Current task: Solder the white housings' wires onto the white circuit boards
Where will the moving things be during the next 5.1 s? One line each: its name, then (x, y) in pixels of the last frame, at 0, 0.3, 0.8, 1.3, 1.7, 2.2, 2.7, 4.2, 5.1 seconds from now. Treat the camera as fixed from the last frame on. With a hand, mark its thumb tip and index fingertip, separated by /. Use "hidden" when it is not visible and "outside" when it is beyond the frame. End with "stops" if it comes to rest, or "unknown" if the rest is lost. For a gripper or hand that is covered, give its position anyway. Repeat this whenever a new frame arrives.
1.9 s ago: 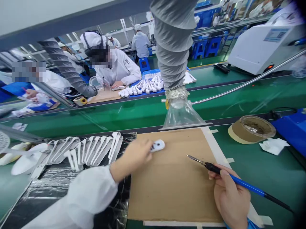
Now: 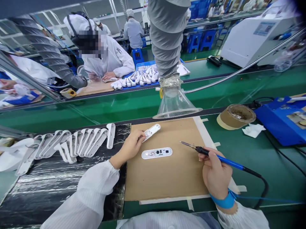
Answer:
blue soldering iron: (219, 158) (218, 157) (218, 157) (210, 157) stops
white oval circuit board: (157, 153) (157, 153) (157, 153) (166, 151) (167, 152) (168, 153) (170, 153) stops
white plastic housing with wires: (150, 133) (149, 134) (169, 137) (168, 136) (170, 136) stops
left hand: (143, 137)/(145, 139) (146, 134)/(142, 137) (163, 147)/(166, 151) (164, 147)/(166, 151) (166, 147)/(167, 151) (167, 146)/(168, 152) stops
right hand: (209, 151)/(204, 149) (209, 150)/(204, 149) (211, 151)/(205, 149) (202, 152)/(197, 151) stops

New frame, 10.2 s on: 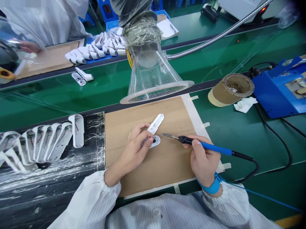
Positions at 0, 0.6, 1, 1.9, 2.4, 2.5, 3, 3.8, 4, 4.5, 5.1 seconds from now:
blue soldering iron: (201, 144) (201, 145) (201, 151) (198, 150) (200, 150) (200, 150) (199, 148) stops
right hand: (192, 140)/(187, 138) (193, 140)/(188, 138) (192, 146)/(187, 145) (189, 145)/(184, 145) (191, 146)/(186, 144) (191, 146)/(186, 144) (190, 143)/(186, 142) (192, 142)/(187, 141) stops

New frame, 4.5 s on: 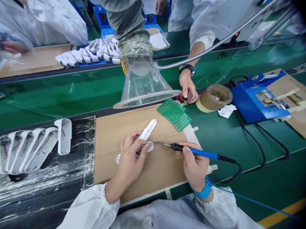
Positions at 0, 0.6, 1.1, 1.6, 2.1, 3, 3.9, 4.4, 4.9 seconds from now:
white plastic housing with wires: (147, 132) (146, 134) (144, 134) (144, 134) (144, 134) (147, 135) (148, 138) stops

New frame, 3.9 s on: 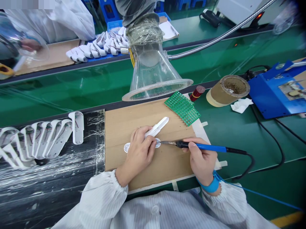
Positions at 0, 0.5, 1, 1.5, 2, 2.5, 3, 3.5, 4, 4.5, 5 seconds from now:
blue soldering iron: (197, 146) (196, 147) (196, 147) (197, 147) (218, 139) (269, 116) (231, 130) (224, 129) (222, 130) (205, 130) (195, 122)
white oval circuit board: (156, 143) (156, 143) (156, 143) (156, 143) (156, 142) (154, 141) (151, 143) (121, 106) outside stops
white plastic housing with wires: (156, 128) (156, 128) (157, 128) (157, 129) (157, 128) (156, 127) (154, 127) (104, 91) outside stops
left hand: (154, 141)/(155, 143) (154, 141)/(155, 143) (154, 141)/(155, 143) (154, 141)/(154, 144) (153, 140)/(153, 144) (152, 139)/(152, 143) (147, 144)/(153, 139) (101, 102)/(103, 96) (128, 135)/(132, 127) (128, 131)/(132, 127) (128, 132)/(132, 128)
right hand: (188, 142)/(184, 143) (188, 142)/(183, 143) (187, 142)/(183, 143) (189, 142)/(184, 143) (211, 134)/(204, 132) (258, 104)/(255, 99) (224, 122)/(222, 116) (215, 123)/(214, 118) (213, 123)/(213, 115) (193, 123)/(199, 113) (183, 122)/(191, 109)

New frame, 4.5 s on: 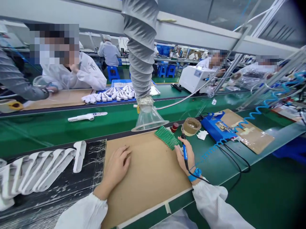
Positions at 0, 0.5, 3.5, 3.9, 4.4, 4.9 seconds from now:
blue soldering iron: (185, 151) (178, 147) (166, 161) (165, 162) (166, 161) (167, 162)
green circuit board panel: (164, 135) (164, 135) (138, 174) (133, 169) (134, 167) (119, 157)
green circuit board panel: (173, 142) (172, 141) (160, 159) (154, 162) (155, 161) (156, 161)
left hand: (129, 156)/(132, 153) (128, 157)/(131, 154) (144, 191)/(142, 167) (131, 178)/(138, 161) (133, 179)/(134, 158) (121, 164)/(115, 148)
right hand: (177, 146)/(179, 139) (170, 147)/(174, 137) (156, 162)/(161, 153) (155, 161)/(158, 150) (158, 169)/(158, 153) (158, 169)/(160, 155)

